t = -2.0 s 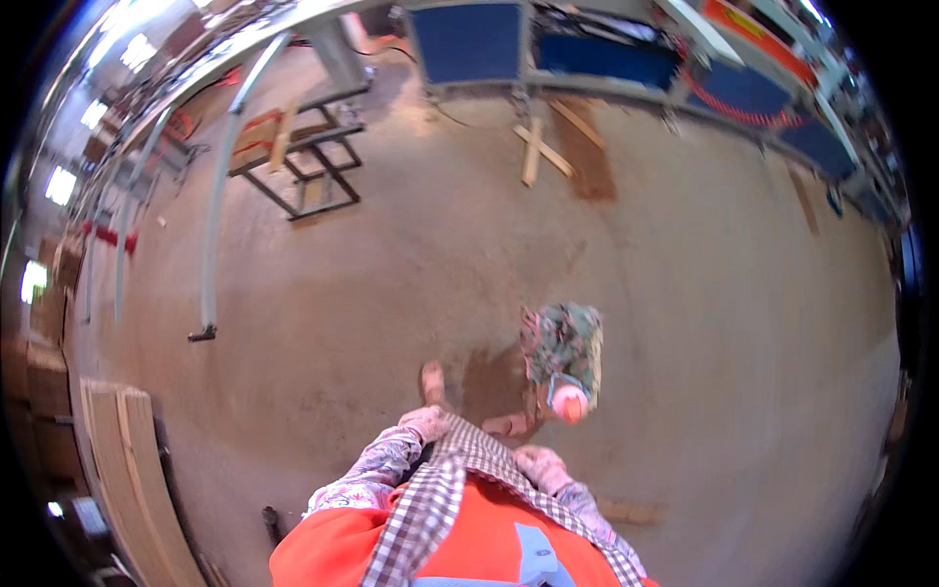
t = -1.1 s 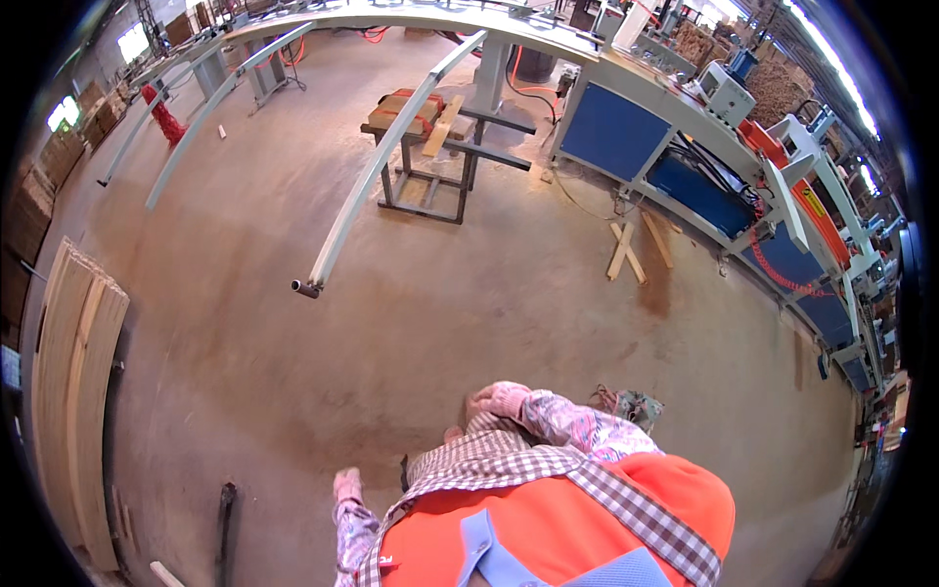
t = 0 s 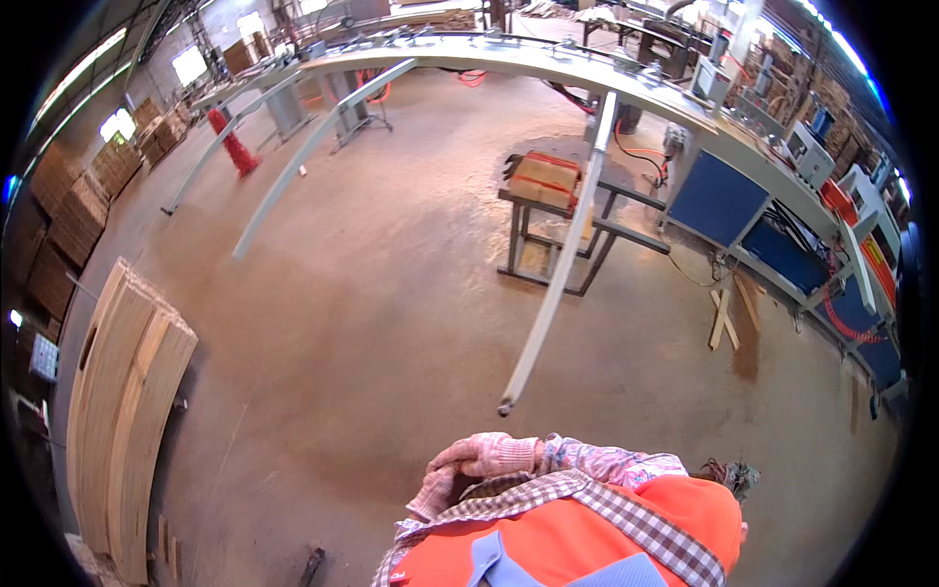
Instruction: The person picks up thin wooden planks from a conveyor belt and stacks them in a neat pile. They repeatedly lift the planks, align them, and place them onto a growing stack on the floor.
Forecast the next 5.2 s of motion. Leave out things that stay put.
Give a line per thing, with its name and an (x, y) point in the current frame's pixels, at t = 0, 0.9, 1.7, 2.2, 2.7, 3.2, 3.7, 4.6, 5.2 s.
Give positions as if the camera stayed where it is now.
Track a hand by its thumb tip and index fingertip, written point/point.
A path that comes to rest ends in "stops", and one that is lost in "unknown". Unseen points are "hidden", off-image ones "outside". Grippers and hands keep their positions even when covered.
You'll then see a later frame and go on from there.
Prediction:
bundle of long wooden planks: (462, 57) (462, 57) (462, 57) (462, 57) (462, 57) (438, 58) (499, 64) (528, 84) (482, 77)
left hand: (461, 461)/(473, 455) (366, 377)/(366, 376) (348, 304)/(343, 312) (397, 171)/(395, 177) (387, 185)/(383, 194) (455, 75)/(456, 66) (460, 67)/(466, 64) stops
right hand: (466, 473)/(433, 468) (471, 397)/(469, 396) (466, 298)/(466, 302) (476, 236)/(478, 240) (502, 153)/(505, 155) (489, 76)/(487, 67) (488, 70)/(487, 67) (482, 78)/(481, 74) (479, 64)/(480, 67)

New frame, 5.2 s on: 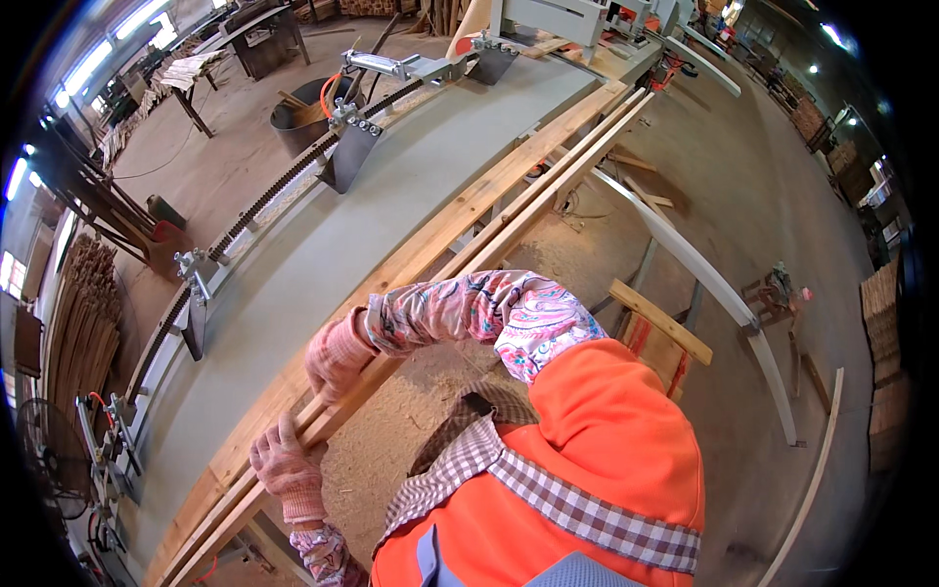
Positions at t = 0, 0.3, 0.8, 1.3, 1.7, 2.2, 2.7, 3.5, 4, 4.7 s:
bundle of long wooden planks: (352, 389) (355, 376) (434, 288) (465, 305) (474, 297) (473, 295) (470, 293) (390, 406) (283, 513) (270, 533)
left hand: (321, 449)/(288, 418) (319, 447)/(294, 422) (318, 449)/(269, 400) (342, 474)/(310, 444) (333, 462)/(319, 440) (325, 458)/(324, 439) (342, 475)/(315, 442) (360, 472)/(326, 441) (368, 462)/(340, 443) (300, 393)/(302, 401)
right hand: (334, 394)/(332, 386) (330, 369)/(306, 359) (328, 394)/(341, 381) (532, 218)/(557, 207) (540, 210)/(540, 221) (540, 211)/(544, 209) (537, 210)/(565, 197) (408, 310)/(413, 308) (381, 351)/(385, 340) (377, 346)/(378, 335)

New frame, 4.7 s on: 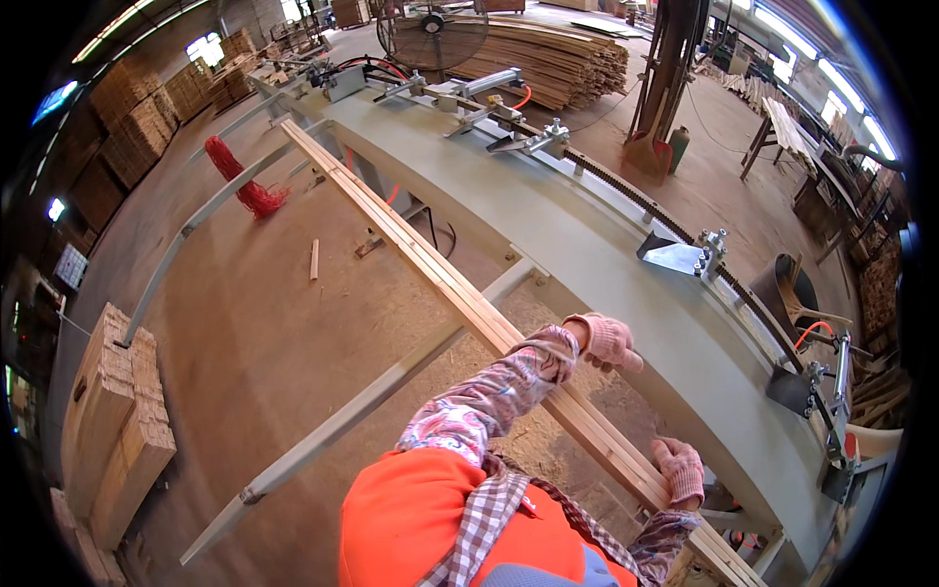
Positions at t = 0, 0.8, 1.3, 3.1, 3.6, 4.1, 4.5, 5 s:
left hand: (629, 377)/(612, 371) (608, 378)/(589, 375) (602, 364)/(587, 344) (559, 326)/(573, 332) (559, 313)/(574, 328) (558, 324)/(568, 329) (573, 335)/(575, 337) (567, 334)/(574, 333)
right hand: (657, 446)/(660, 442) (668, 450)/(670, 453) (656, 446)/(655, 448) (647, 422)/(650, 427) (647, 430)/(649, 434) (645, 432)/(648, 437) (643, 444)/(647, 442) (644, 435)/(644, 435)

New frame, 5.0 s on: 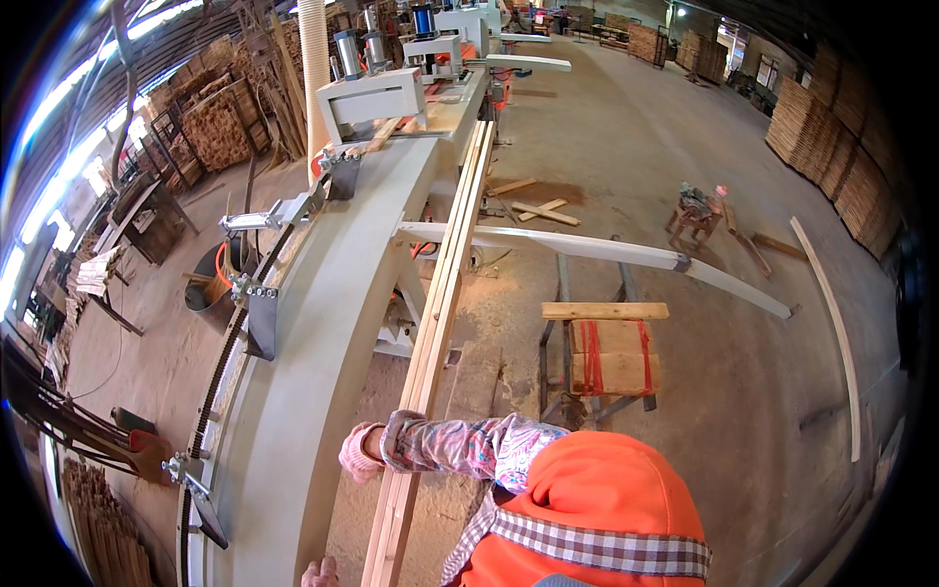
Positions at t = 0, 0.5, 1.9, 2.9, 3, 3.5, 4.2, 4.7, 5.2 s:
long thin wooden plank: hidden hidden (216, 559) (216, 559) (216, 559) (216, 559) (333, 500) (355, 483) (376, 480)
left hand: (329, 575)/(325, 563) (318, 566)/(322, 563) (329, 562)/(330, 568) (333, 558)/(333, 565) (333, 556)/(334, 564) (320, 545)/(315, 547) (290, 549)/(265, 548) (299, 555)/(310, 572) (313, 564)/(330, 576)
right hand: (365, 476)/(366, 470) (357, 481)/(361, 470) (371, 479)/(367, 471) (368, 470)/(366, 464) (369, 469)/(368, 465) (334, 459)/(325, 455) (310, 447)/(293, 438) (309, 471)/(322, 456) (297, 457)/(307, 446)

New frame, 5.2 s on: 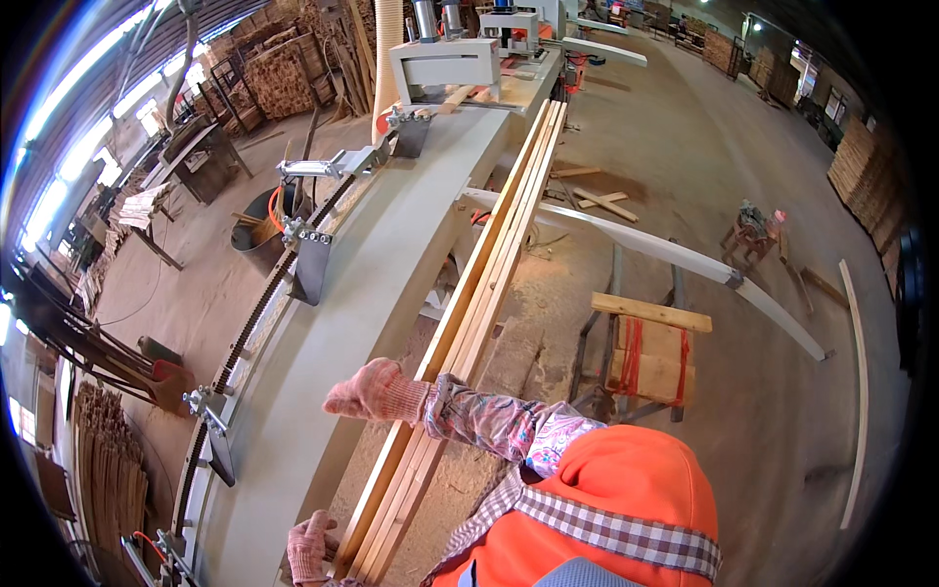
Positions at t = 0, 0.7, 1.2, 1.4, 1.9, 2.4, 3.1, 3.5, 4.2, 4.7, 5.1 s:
bundle of long wooden planks: (418, 462) (460, 358) (429, 405) (439, 405) (461, 383) (502, 329) (495, 266) (480, 268) (485, 263) (485, 258) (488, 316)
long thin wooden plank: (396, 440) (433, 352) (390, 412) (401, 414) (435, 391) (482, 322) (470, 270) (453, 269) (471, 255) (472, 251) (473, 307)
long thin wooden plank: hidden (288, 335) (288, 335) (288, 335) (288, 335) (288, 335) (288, 335) (406, 280) (428, 288) (420, 296) (444, 323)
left hand: (319, 514)/(333, 528) (417, 506)/(375, 473) (403, 512)/(354, 480) (424, 483)/(373, 450) (442, 461)/(397, 427) (486, 381)/(439, 349) (467, 375)/(426, 355) (410, 346)/(389, 358) (359, 348)/(371, 395) (397, 345)/(382, 384) (481, 402)/(428, 355)
right hand: (328, 405)/(339, 395) (403, 444)/(389, 417) (540, 465)/(538, 461) (559, 335)/(567, 330) (588, 239)/(596, 215) (600, 252)/(605, 237) (580, 237)/(569, 215) (443, 208)/(427, 204) (429, 199)/(424, 211) (438, 191)/(433, 209) (521, 261)/(470, 238)

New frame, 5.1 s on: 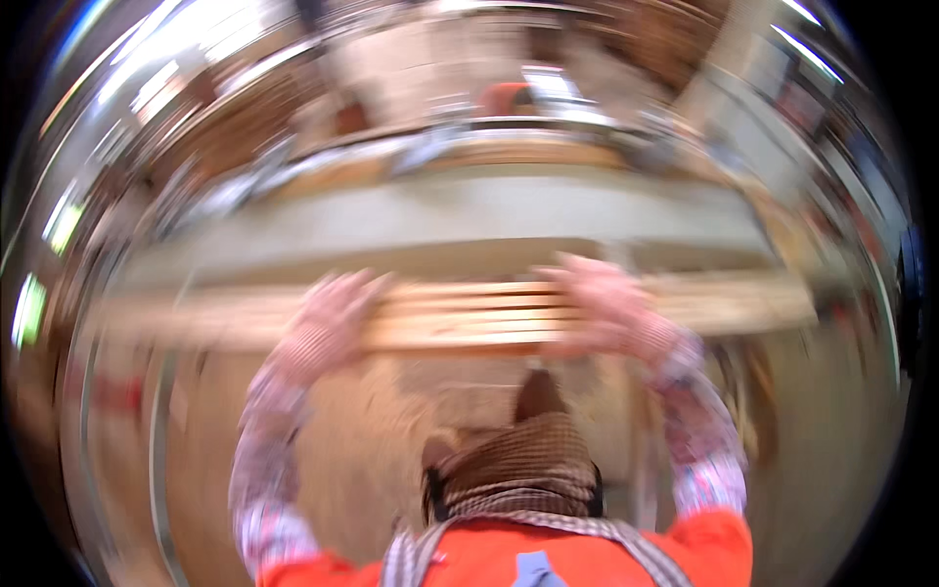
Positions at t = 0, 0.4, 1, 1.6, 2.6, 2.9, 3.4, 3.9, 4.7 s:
bundle of long wooden planks: (455, 326) (293, 330) (302, 330) (298, 347) (302, 352) (302, 352) (302, 352) (302, 352) (561, 370)
long thin wooden plank: (455, 302) (292, 312) (299, 314) (296, 331) (304, 333) (304, 333) (304, 333) (304, 333) (552, 348)
long thin wooden plank: (455, 289) (310, 290) (317, 294) (309, 315) (304, 323) (304, 323) (304, 323) (304, 323) (551, 336)
long thin wooden plank: (484, 151) (484, 151) (484, 151) (484, 151) (314, 232) (333, 254) (323, 271) (323, 304) (569, 326)
left hand: (371, 353)/(391, 276) (383, 361)/(395, 298) (383, 366)/(393, 301) (387, 377)/(391, 310) (428, 292)/(405, 289) (475, 255)/(445, 237) (481, 259)/(447, 250) (486, 284)/(447, 294) (449, 316)/(445, 321)
right hand: (555, 348)/(553, 266) (578, 365)/(577, 296) (574, 367)/(578, 297) (582, 375)/(573, 302) (613, 201)/(605, 180) (570, 246)/(573, 225) (578, 239)/(588, 248) (577, 277)/(589, 298) (511, 315)/(526, 322)

